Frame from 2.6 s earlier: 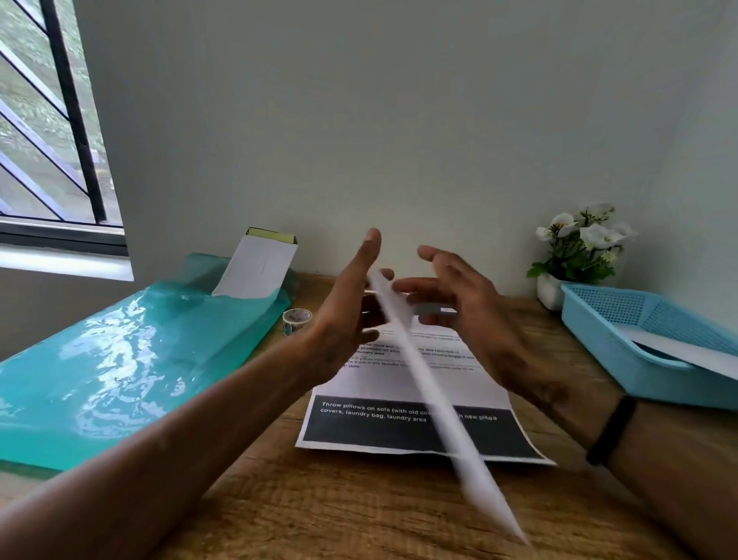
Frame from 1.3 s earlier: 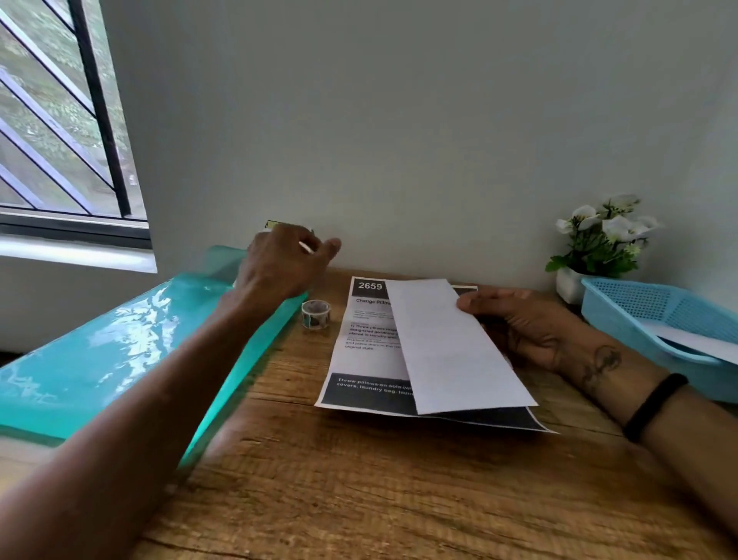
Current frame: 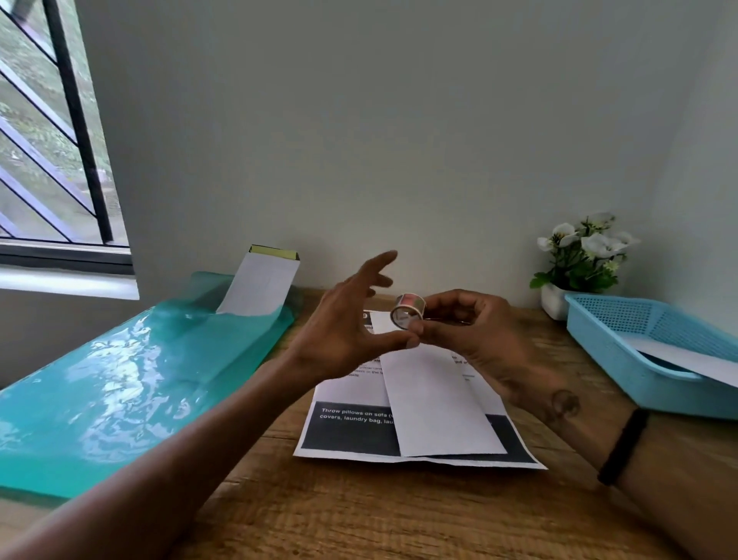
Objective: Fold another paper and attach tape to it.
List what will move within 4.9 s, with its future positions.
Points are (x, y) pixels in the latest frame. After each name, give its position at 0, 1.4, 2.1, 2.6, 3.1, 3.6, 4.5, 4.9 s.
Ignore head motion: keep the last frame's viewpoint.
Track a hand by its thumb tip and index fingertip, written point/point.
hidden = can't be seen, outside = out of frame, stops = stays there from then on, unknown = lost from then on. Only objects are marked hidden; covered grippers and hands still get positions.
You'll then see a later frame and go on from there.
white sealed envelope: (436, 390) (436, 390) (436, 390) (436, 390) (436, 390) (435, 380) (385, 261) (409, 236)
small roll of patterned tape: (407, 311) (394, 310) (397, 312) (381, 315) (349, 327) (314, 340) stops
small blue stamp-like tape piece: hidden hidden hidden (399, 314) (415, 306) (427, 307) (403, 307) (423, 294)
left hand: (419, 339)/(399, 254) (407, 328)/(390, 302) (405, 328)/(394, 300) (396, 328)/(382, 306) (362, 334)/(345, 311) (417, 344)/(400, 324) (355, 260)/(356, 253) (393, 305)/(401, 298)
right hand: (414, 328)/(421, 304) (411, 311)/(416, 303) (413, 311)/(419, 315) (413, 316)/(415, 320) (426, 312)/(425, 312) (442, 305)/(439, 312) (411, 317)/(407, 312) (430, 303)/(428, 302)

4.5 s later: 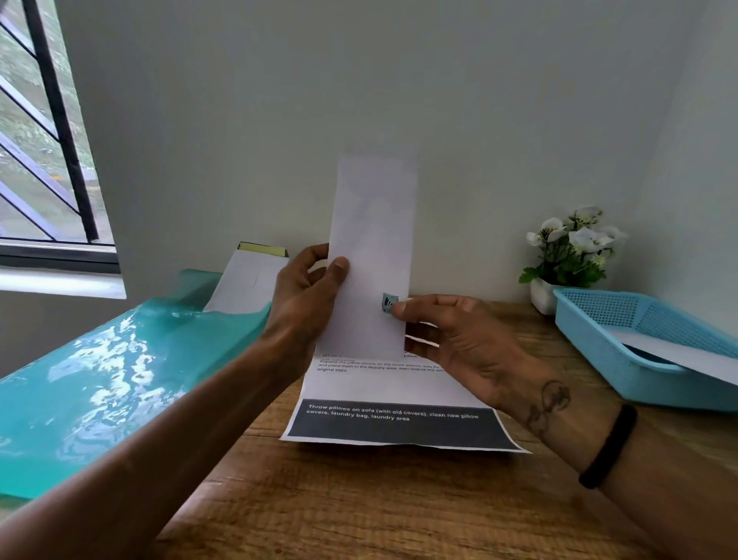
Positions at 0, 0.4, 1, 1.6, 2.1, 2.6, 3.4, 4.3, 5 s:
white sealed envelope: (369, 256) (393, 231) (367, 229) (369, 228) (370, 225) (363, 218) (367, 239) (324, 272) (343, 231)
small blue stamp-like tape piece: (390, 303) (410, 290) (400, 305) (406, 309) (411, 312) (401, 317) (401, 319) (382, 323) (326, 342)
left hand: (341, 256)/(343, 249) (380, 301)/(389, 294) (368, 290)/(373, 283) (369, 289)/(374, 281) (377, 294)/(377, 286) (395, 317)/(372, 292) (396, 323)/(376, 302) (312, 257)/(304, 244) (318, 219)/(328, 218)
right hand: (398, 313)/(394, 308) (417, 299)/(416, 297) (408, 311)/(412, 313) (410, 314)/(415, 316) (412, 316)/(418, 317) (405, 318)/(412, 320) (410, 313)/(429, 299) (407, 307)/(415, 303) (392, 135)/(385, 125)

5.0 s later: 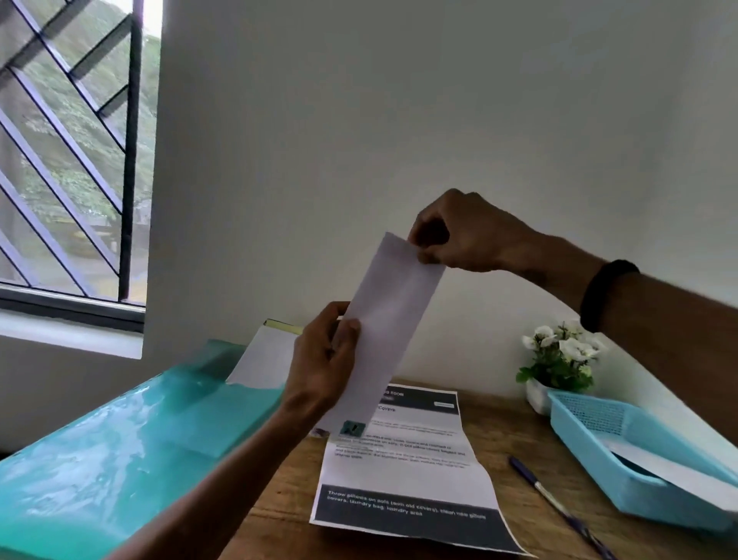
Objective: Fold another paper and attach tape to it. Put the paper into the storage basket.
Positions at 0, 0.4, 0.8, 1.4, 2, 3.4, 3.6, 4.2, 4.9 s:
white sealed envelope: (383, 335) (382, 332) (470, 330) (638, 350) (673, 432) hidden (669, 459) stops
small blue stamp-like tape piece: (353, 428) (429, 401) (508, 372) (634, 327) hidden hidden hidden hidden hidden
printed paper sheet: (406, 464) (406, 464) (406, 464) (406, 464) (406, 464) (406, 464) (406, 464) (406, 464) (426, 467)
left hand: (359, 319)/(363, 317) (376, 334)/(381, 320) (484, 372)/(492, 325) outside outside (677, 492)/(667, 461) (573, 441)/(565, 428) (361, 404)/(347, 410) (403, 425)/(378, 372)
right hand: (422, 259)/(417, 250) (466, 301)/(465, 307) (609, 351)/(615, 360) outside outside (716, 527)/(721, 490) (605, 483)/(604, 464) (511, 450)/(524, 475) (441, 440)/(457, 411)

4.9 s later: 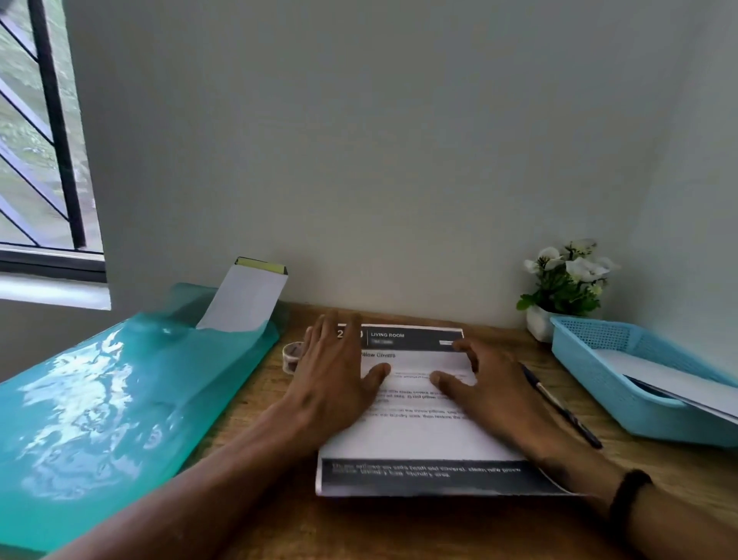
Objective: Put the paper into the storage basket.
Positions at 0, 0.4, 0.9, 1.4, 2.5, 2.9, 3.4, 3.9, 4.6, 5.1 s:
printed paper sheet: (415, 404) (422, 408) (430, 427) (416, 418) (434, 422) (420, 412) (438, 411) (435, 381) (429, 374) (409, 371)
left hand: (391, 361)/(363, 306) (374, 335)/(342, 289) (350, 342)/(365, 334) (335, 320)/(356, 302) (395, 350)/(380, 320) (382, 314)/(376, 320) (379, 346)/(356, 302) (358, 339)/(365, 328) (387, 337)/(367, 307) (368, 321)/(355, 316)
right hand: (434, 374)/(452, 344) (487, 350)/(494, 328) (498, 354)/(489, 343) (467, 361)/(468, 337) (495, 326)/(482, 327) (491, 327)/(475, 333) (479, 355)/(493, 315) (485, 347)/(492, 330) (500, 355)/(483, 342) (473, 356)/(479, 321)

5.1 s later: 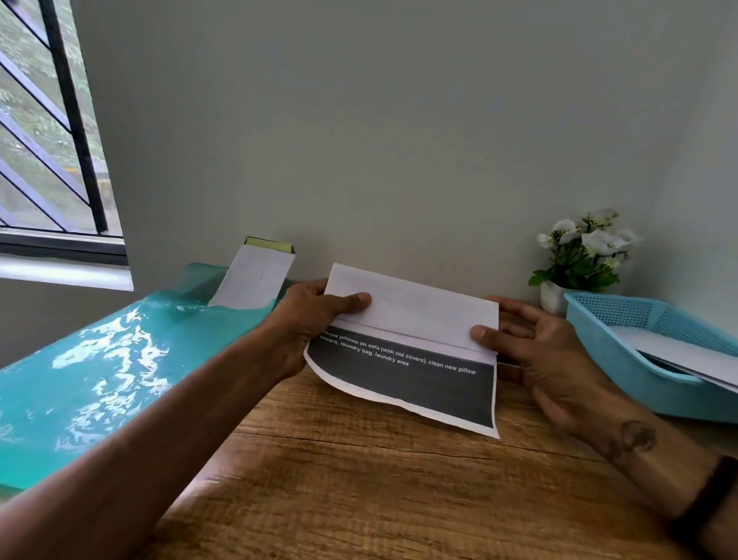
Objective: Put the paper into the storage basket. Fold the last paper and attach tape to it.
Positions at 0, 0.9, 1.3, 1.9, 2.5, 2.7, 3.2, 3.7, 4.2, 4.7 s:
printed paper sheet: (409, 344) (413, 313) (427, 314) (411, 335) (424, 378) (416, 374) stops
white envelope with yellow flap: (251, 277) (251, 277) (251, 277) (251, 277) (251, 277) (251, 277) (245, 281) (288, 190) (354, 212) (345, 231)
left hand: (369, 296)/(358, 292) (355, 301)/(347, 286) (376, 291)/(372, 288) (357, 270)/(338, 274) (287, 261)/(276, 256) (268, 305)/(225, 292) (272, 297)/(224, 291) (279, 263)/(237, 273) (324, 229)/(329, 236) (296, 229)/(300, 233)
right hand: (477, 330)/(485, 296) (481, 337)/(470, 325) (463, 331)/(463, 313) (442, 351)/(441, 342) (438, 371)/(454, 355) (388, 324)/(393, 313) (281, 264)/(278, 259) (350, 163)/(356, 145) (459, 229)/(457, 229) (453, 255)/(448, 238)

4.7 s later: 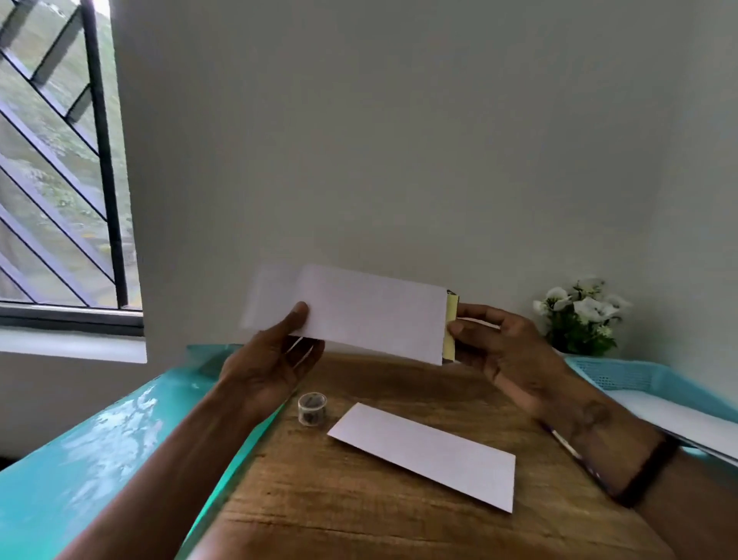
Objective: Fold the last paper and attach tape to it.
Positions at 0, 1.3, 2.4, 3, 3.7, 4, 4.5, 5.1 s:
printed paper sheet: (424, 454) (424, 454) (469, 299) (443, 344) (448, 365) (436, 342) hidden hidden
white envelope with yellow flap: (352, 314) (353, 358) (282, 324) (287, 340) (333, 359) (317, 347) (337, 351) (345, 354)
left hand: (307, 313)/(310, 314) (364, 390)/(351, 315) (288, 367)/(258, 303) (294, 381)/(279, 309) (317, 403)/(334, 317) (314, 389)/(319, 308) (331, 387)/(340, 306) (369, 382)/(349, 306)
right hand: (451, 332)/(446, 315) (430, 359)/(430, 362) (515, 319)/(505, 299) (483, 354)/(474, 339) (462, 356)/(460, 330) (472, 348)/(479, 333) (434, 364)/(437, 353) (449, 334)/(433, 328)

